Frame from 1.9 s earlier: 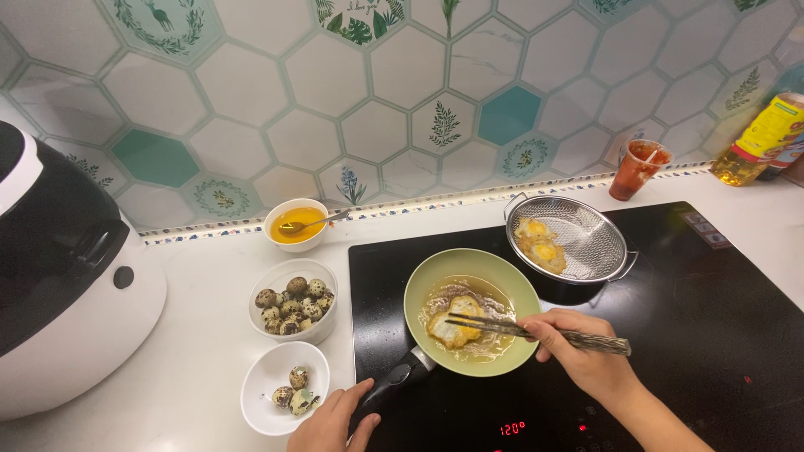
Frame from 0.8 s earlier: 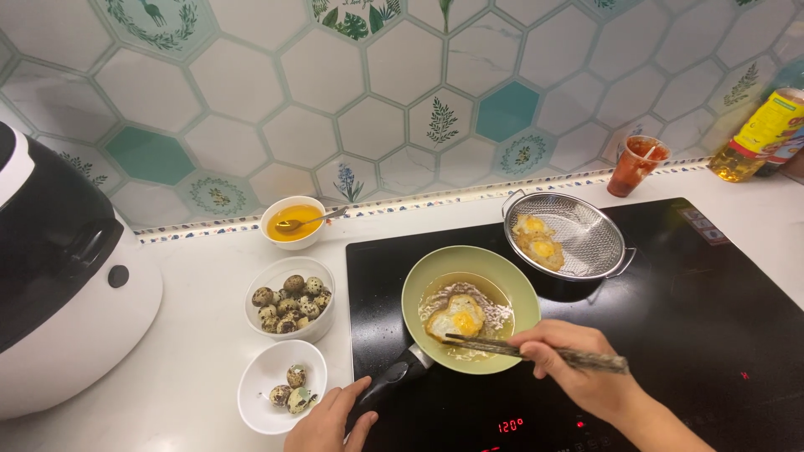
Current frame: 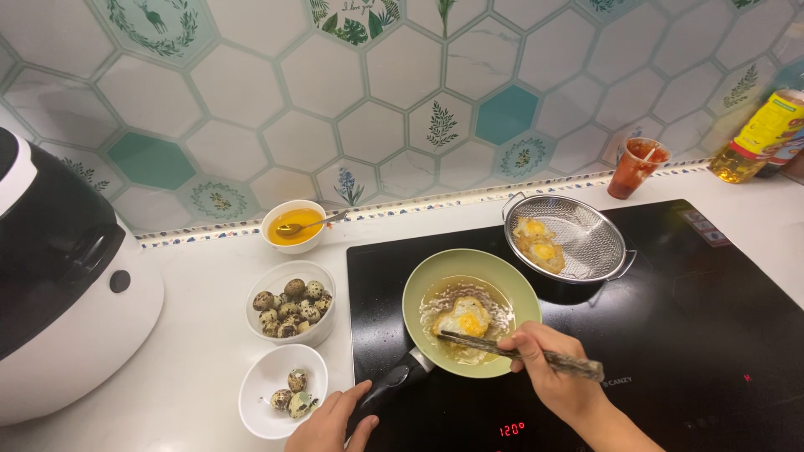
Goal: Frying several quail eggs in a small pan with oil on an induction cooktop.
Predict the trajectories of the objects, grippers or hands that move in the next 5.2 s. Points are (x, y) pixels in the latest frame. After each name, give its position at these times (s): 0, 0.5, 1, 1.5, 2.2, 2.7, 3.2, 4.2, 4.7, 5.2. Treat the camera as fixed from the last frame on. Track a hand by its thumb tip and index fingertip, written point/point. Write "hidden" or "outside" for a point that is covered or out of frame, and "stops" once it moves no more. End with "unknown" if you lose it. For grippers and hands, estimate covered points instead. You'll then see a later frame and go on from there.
dark patterned chopstick: (520, 349) (550, 342) (528, 316) (536, 339) (527, 349) (561, 328) (556, 332) (560, 311) (562, 303) (603, 290)
dark patterned chopstick: (520, 354) (550, 348) (528, 321) (536, 345) (527, 355) (561, 333) (556, 337) (560, 316) (562, 309) (600, 296)
golden fried quail egg: (462, 319) (473, 319) (456, 325) (455, 314) (468, 315) (469, 322) (467, 326) (464, 323) (459, 324) (478, 295)
left hand: (373, 423)/(366, 380) (373, 422)/(366, 379) (374, 425)/(368, 381) (373, 424)/(366, 380) (375, 423)/(368, 379) (375, 424)/(367, 380) (375, 422)/(368, 378) (374, 423)/(368, 380) (373, 424)/(367, 380) (482, 439)/(483, 426)
right hand: (515, 339)/(500, 349) (560, 318)/(537, 337) (531, 302)/(518, 310) (532, 331)/(518, 334) (516, 359)/(512, 344) (583, 303)/(554, 322) (577, 305)/(548, 325) (572, 297)/(555, 301) (580, 278)/(558, 299) (638, 262)/(599, 287)

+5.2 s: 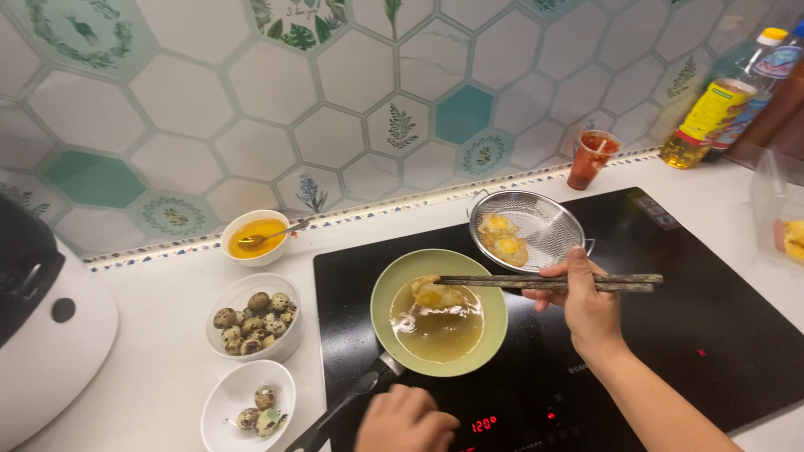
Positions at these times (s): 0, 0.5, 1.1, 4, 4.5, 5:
dark patterned chopstick: (550, 279) (557, 276) (564, 272) (652, 234) (618, 226) (620, 206)
dark patterned chopstick: (548, 285) (552, 282) (560, 278) (648, 239) (618, 231) (622, 211)
golden fried quail egg: (435, 295) (445, 290) (455, 291) (529, 234) (534, 236) (542, 241)
left hand: (448, 437)/(449, 424) (446, 451)/outside (429, 450)/outside unknown
right hand: (578, 250)/(547, 276) (584, 244)/(553, 272) (589, 241)/(561, 268) (700, 209)/(654, 231) (613, 214)/(607, 222) (614, 199)/(618, 208)

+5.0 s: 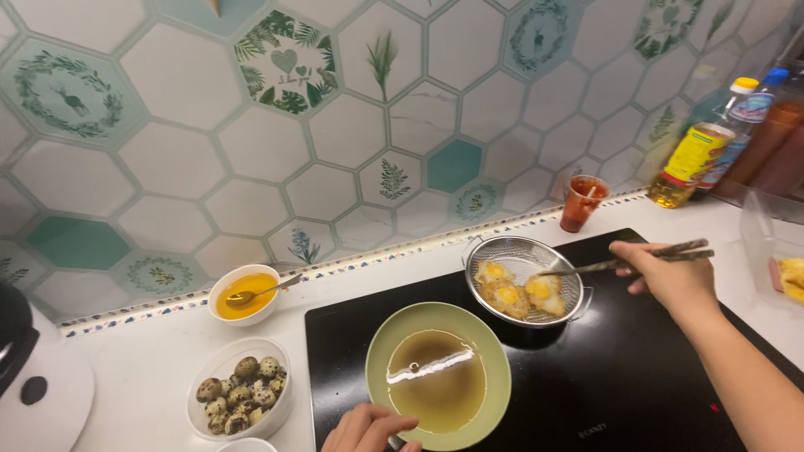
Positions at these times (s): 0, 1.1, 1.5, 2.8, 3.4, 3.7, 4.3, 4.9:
dark patterned chopstick: (622, 260) (624, 258) (629, 266) (530, 238) outside outside outside outside
dark patterned chopstick: (624, 265) (623, 263) (628, 271) (530, 242) outside outside outside outside
golden fried quail egg: (544, 293) (527, 280) (514, 275) (508, 253) stops
left hand: (417, 442)/(408, 419) (561, 367)/(556, 357) (504, 308)/(497, 303) (430, 337)/(441, 342) outside outside (249, 427)/(244, 414) (420, 368)/(419, 345)
right hand: (615, 253)/(620, 261) (632, 242)/(613, 254) (630, 257)/(619, 260) (529, 230)/(524, 233) (381, 368)/(361, 348) (391, 374)/(374, 361) (444, 350)/(431, 336) (438, 383)/(454, 379)

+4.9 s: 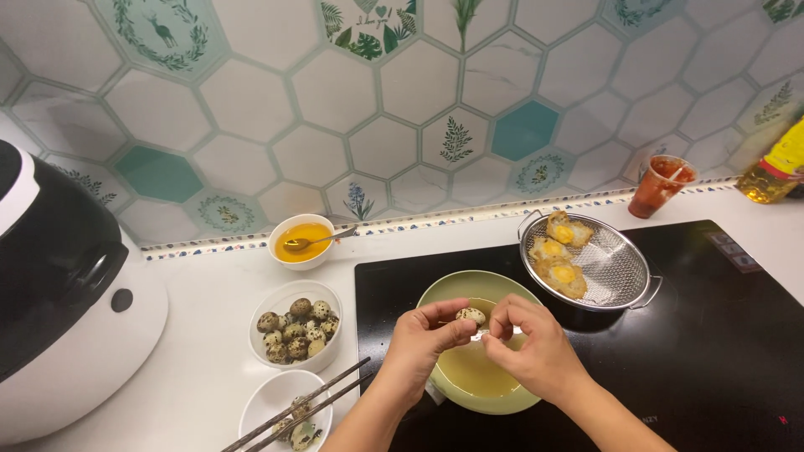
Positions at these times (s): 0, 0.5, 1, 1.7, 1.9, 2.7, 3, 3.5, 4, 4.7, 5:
speckled quail egg (shell): (471, 316) (469, 312) (476, 318) (473, 325) (472, 329) (485, 322) (481, 318) (483, 316) (482, 308) (486, 299) (417, 300)
left hand: (468, 324)/(468, 304) (468, 318)/(466, 300) (483, 327)/(475, 307) (482, 335)/(469, 318) (480, 340)/(469, 320) (471, 332)/(482, 315) (474, 331)/(482, 315) (479, 330)/(485, 312) (470, 318)/(486, 311) (494, 308)/(492, 289) (422, 312)/(413, 295)
right hand: (487, 339)/(503, 338) (489, 340)/(485, 323) (492, 325)/(483, 311) (486, 330)/(482, 318) (488, 330)/(485, 322) (504, 319)/(500, 315) (495, 319)/(489, 310) (491, 315)/(490, 310) (509, 301)/(509, 299) (522, 300)/(520, 294) (472, 304)/(466, 299)

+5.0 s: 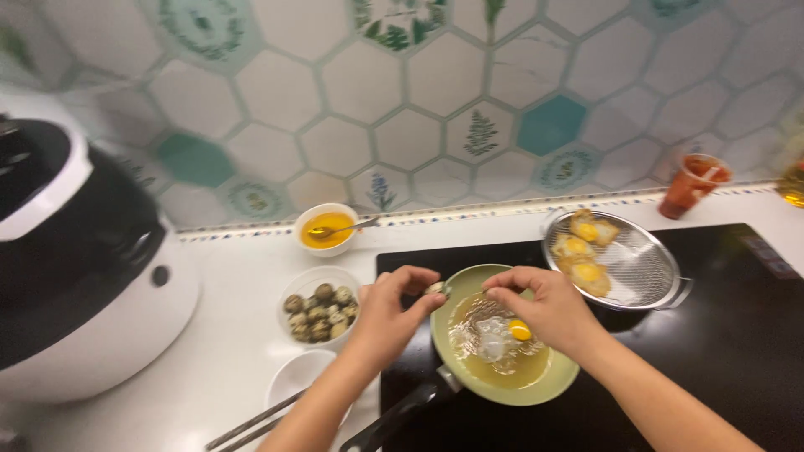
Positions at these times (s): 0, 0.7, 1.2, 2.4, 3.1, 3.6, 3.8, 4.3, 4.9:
dark patterned chopstick: (276, 409) (289, 399) (271, 401) (361, 359) (566, 368) (603, 343) (587, 335) (590, 361) (599, 335)
dark patterned chopstick: (279, 423) (290, 411) (268, 409) (360, 366) (566, 373) (603, 348) (580, 345) (514, 313) (495, 317)
speckled quail egg (shell): (436, 290) hidden hidden (302, 402) stops
sunny-side-up quail egg: (502, 335) (502, 335) (502, 335) (502, 335) (502, 335) (517, 338) (539, 352) (532, 346) (528, 332)
left hand: (440, 302)/(432, 285) (290, 422)/(288, 382) (273, 414)/(275, 394) (365, 335)/(384, 357) (373, 389)/(384, 379) (429, 384)/(432, 367) (539, 356)/(557, 310) (521, 323)/(526, 319) (499, 330)/(511, 326)
right hand: (491, 296)/(485, 291) (335, 405)/(337, 406) (328, 410)/(333, 411) (381, 422)/(362, 388) (581, 353)/(568, 367) (625, 306)/(605, 332) (584, 304)/(583, 320) (593, 337)/(606, 343) (619, 297)/(624, 316)

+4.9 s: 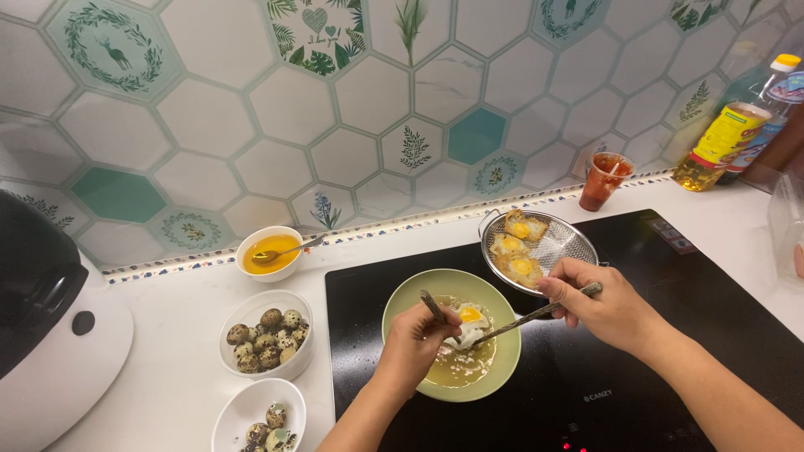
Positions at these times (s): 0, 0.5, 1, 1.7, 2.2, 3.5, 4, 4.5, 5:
dark patterned chopstick: (528, 318) (532, 312) (532, 309) (513, 313) (509, 313) (518, 332) (559, 291) (561, 289) (563, 303)
dark patterned chopstick: (438, 315) (442, 321) (429, 310) (392, 306) (381, 307) (508, 335) (552, 297) (554, 295) (558, 307)
sunny-side-up quail egg: (470, 325) (468, 321) (463, 315) (444, 314) (441, 313) hidden (450, 323) stops
left hand: (446, 328)/(456, 323) (456, 330)/(461, 326) (442, 319)/(444, 313) (411, 312)/(410, 305) (401, 310)/(401, 304) (471, 322)/(491, 292) outside/(551, 447) outside (367, 447)/(367, 407)
right hand: (543, 282)/(550, 299) (545, 273)/(553, 295) (552, 279)/(553, 302) (536, 280)/(536, 305) (532, 280)/(529, 304) (507, 335)/(490, 267) (591, 269)/(583, 285) (610, 265)/(576, 276) (607, 274)/(583, 290)

